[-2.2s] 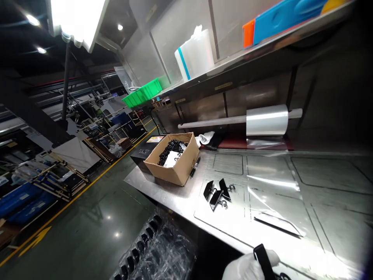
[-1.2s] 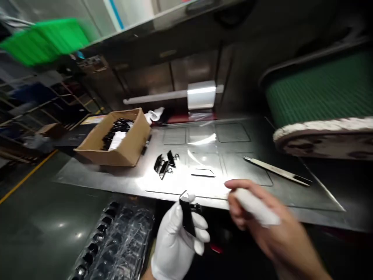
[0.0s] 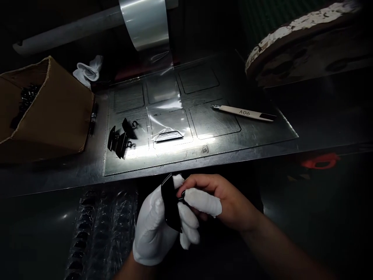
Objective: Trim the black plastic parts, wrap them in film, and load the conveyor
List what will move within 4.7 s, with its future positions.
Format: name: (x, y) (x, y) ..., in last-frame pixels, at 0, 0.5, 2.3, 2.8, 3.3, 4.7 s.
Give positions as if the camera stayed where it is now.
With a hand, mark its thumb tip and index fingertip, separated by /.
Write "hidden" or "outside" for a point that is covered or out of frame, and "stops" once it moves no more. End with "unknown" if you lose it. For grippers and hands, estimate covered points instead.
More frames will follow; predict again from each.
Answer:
glossy black plastic part: (171, 203) (178, 207) hidden hidden hidden (171, 217)
cream utility knife: (244, 113) (244, 113) (244, 113) (244, 113) (235, 115) (185, 208)
right hand: (184, 195)/(178, 199) (203, 204)/(188, 197) outside (136, 141)/(124, 137) (250, 122)/(232, 113) (198, 239)/(196, 213)

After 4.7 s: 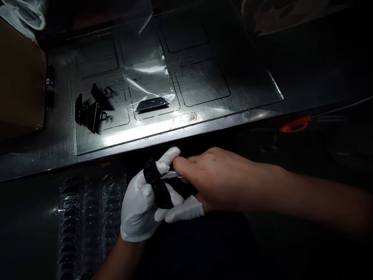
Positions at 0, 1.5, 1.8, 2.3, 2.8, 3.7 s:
glossy black plastic part: (157, 184) (176, 176) (175, 177) (174, 185) (152, 169) (147, 170)
cream utility knife: (173, 175) (186, 155) (186, 153) (257, 105) (179, 164) (178, 167)
left hand: (149, 182)/(168, 165) (181, 177)/(187, 169) (179, 172)/(187, 168) (171, 173)/(182, 189) (149, 168)/(150, 156) (151, 171)/(146, 157)
right hand: (187, 203)/(185, 180) (200, 159)/(178, 147) (205, 153)/(186, 149) (200, 157)/(192, 162) (201, 164)/(188, 165) (205, 164)/(191, 166)

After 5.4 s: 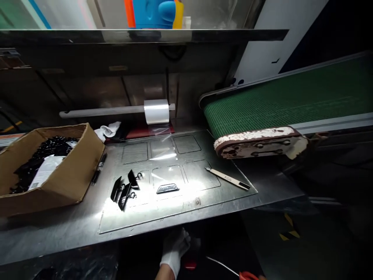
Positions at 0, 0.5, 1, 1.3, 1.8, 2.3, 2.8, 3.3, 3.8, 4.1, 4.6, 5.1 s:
glossy black plastic part: hidden hidden hidden (188, 241) (174, 239) (157, 176) (155, 178) (158, 172) (157, 173) (165, 166) (199, 182) (205, 189)
red air blow gun: hidden hidden (297, 222) (282, 213) stops

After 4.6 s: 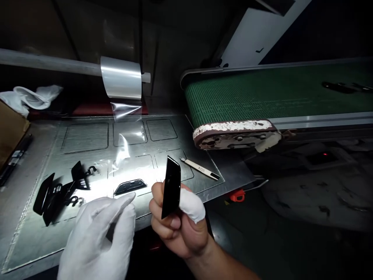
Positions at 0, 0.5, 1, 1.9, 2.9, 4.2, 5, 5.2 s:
glossy black plastic part: (171, 187) (177, 196) (177, 198) (176, 190) (211, 193) (133, 179) stops
cream utility knife: (200, 169) (200, 169) (200, 169) (200, 169) (200, 169) hidden (194, 171) (178, 172)
left hand: (130, 204)/(132, 196) (135, 208)/(137, 204) (132, 207)/(133, 203) (134, 210)/(135, 204) (124, 193)/(135, 185) (130, 216)/(135, 207) (119, 215)/(122, 200) (100, 201)/(100, 190)
right hand: (179, 190)/(173, 206) (183, 197)/(180, 213) (179, 200)/(177, 214) (183, 193)/(179, 209) (222, 200)/(218, 211) (144, 171)/(144, 175) (204, 178)/(189, 168) (182, 178)/(170, 169)

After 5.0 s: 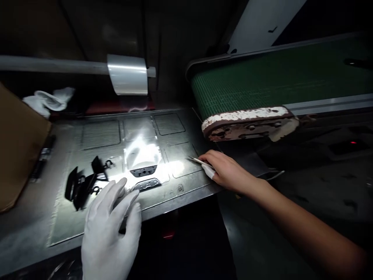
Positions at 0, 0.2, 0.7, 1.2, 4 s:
glossy black plastic part: (146, 184) (146, 184) (146, 184) (146, 184) (147, 170)
cream utility knife: (202, 163) (187, 163) (137, 177) (195, 163) (196, 160)
left hand: (135, 203)/(136, 190) (117, 190)/(116, 180) (128, 181)/(128, 175) (130, 181)/(131, 179) (139, 174)/(150, 169)
right hand: (213, 169)/(198, 160) (191, 169)/(179, 160) (153, 172)/(140, 172) (217, 162)/(195, 159) (164, 209)/(165, 210)

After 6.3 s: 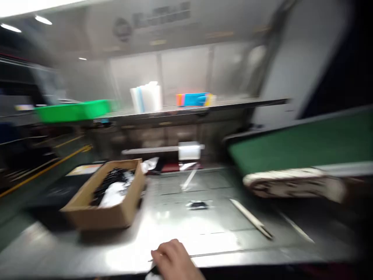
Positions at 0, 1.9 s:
right hand: (155, 276)/(148, 262) outside

